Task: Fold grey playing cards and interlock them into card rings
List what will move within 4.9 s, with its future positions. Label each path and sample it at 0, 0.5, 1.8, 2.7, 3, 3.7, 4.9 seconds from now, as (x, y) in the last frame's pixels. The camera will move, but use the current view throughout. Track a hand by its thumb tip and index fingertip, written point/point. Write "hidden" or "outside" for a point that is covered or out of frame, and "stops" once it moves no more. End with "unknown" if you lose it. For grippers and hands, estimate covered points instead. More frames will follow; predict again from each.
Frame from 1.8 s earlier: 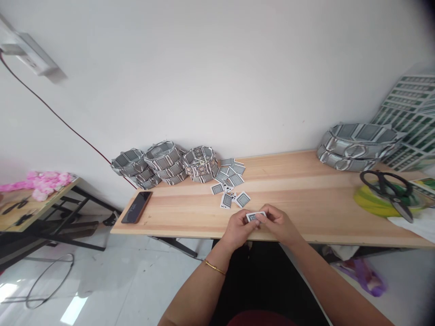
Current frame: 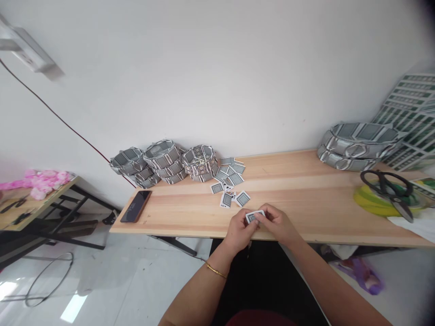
left hand: (258, 220)/(257, 220) (257, 221)/(257, 217) (255, 214)/(253, 214) (255, 215)/(251, 215) (255, 215)/(251, 215) (253, 215)/(252, 216) (251, 215)/(251, 218)
right hand: (256, 214)/(259, 219) (256, 213)/(259, 218) (257, 211)/(260, 219) (256, 213)/(260, 222) (255, 214)/(257, 221) (255, 215)/(254, 219) (254, 215)/(251, 215)

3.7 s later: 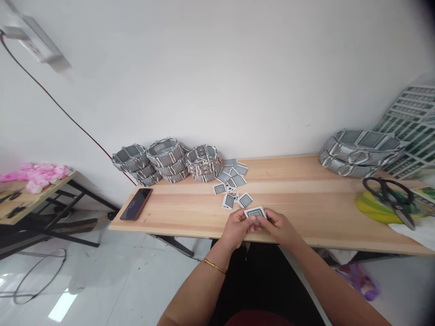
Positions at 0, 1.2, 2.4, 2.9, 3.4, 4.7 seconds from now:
grey-backed playing card: (256, 215) (257, 212) (255, 212) (260, 212) (259, 216) (266, 225)
right hand: (259, 217)/(257, 221) (258, 217)/(254, 216) (261, 215)/(267, 223) (255, 221)/(251, 222) (261, 214)/(263, 221) (262, 216)/(269, 225)

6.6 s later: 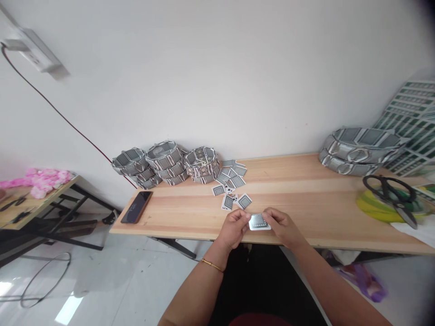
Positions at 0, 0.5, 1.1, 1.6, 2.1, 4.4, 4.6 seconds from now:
grey-backed playing card: (259, 222) (247, 206) (239, 180) stops
bundle of green card boxes: (419, 98) (419, 98) (419, 98) (419, 98) (419, 98) (334, 139) (283, 206)
clear plastic wrapper: hidden hidden hidden outside outside (345, 118) (288, 189)
left hand: (250, 215)/(246, 221) (240, 208)/(240, 215) (242, 210)/(245, 215) (258, 226)/(256, 212) (253, 222)/(251, 207) (259, 217)/(253, 203) (263, 206)/(269, 203)
right hand: (263, 214)/(271, 225) (263, 215)/(270, 225) (259, 216)/(267, 226) (257, 218)/(262, 228) (257, 217)/(264, 227) (355, 120)/(358, 124) (304, 196)/(296, 201)

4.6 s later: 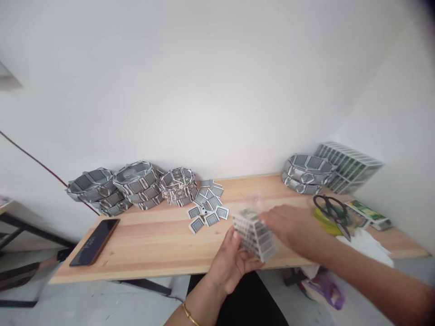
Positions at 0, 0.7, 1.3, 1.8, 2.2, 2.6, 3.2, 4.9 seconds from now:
bundle of green card boxes: (254, 235) (228, 252) (244, 291) (240, 308) (234, 277) (231, 278) (240, 276) (259, 252)
clear plastic wrapper: (255, 222) (239, 243) (252, 249) (254, 260) (241, 238) (235, 242) (238, 242) (245, 255)
left hand: (237, 234)/(244, 228) (230, 244)/(224, 233) (226, 275)/(246, 267) (218, 277)/(246, 259) (210, 250)/(235, 242) (207, 248)/(234, 242) (221, 245)/(229, 235) (226, 231)/(225, 244)
right hand: (271, 223)/(265, 227) (250, 272)/(267, 289) (269, 233)/(280, 238) (271, 242)/(269, 237) (274, 259)/(267, 248) (257, 273)/(241, 264) (240, 273)/(244, 239) (275, 239)/(252, 235)

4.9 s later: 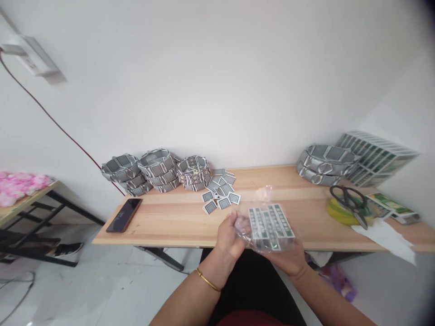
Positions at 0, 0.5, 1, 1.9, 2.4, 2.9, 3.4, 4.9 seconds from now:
bundle of green card boxes: (270, 225) (270, 217) (271, 214) (272, 210) (273, 194) (270, 191) (268, 189) (268, 183)
clear plastic wrapper: (257, 223) (251, 227) (255, 257) (244, 274) (237, 270) (237, 270) (238, 273) (266, 248)
left hand: (239, 209)/(237, 220) (240, 210)/(239, 218) (243, 214)/(245, 215) (258, 249)/(261, 241) (243, 229)/(242, 227) (240, 231)/(240, 228) (240, 231)/(239, 228) (252, 239)/(269, 245)

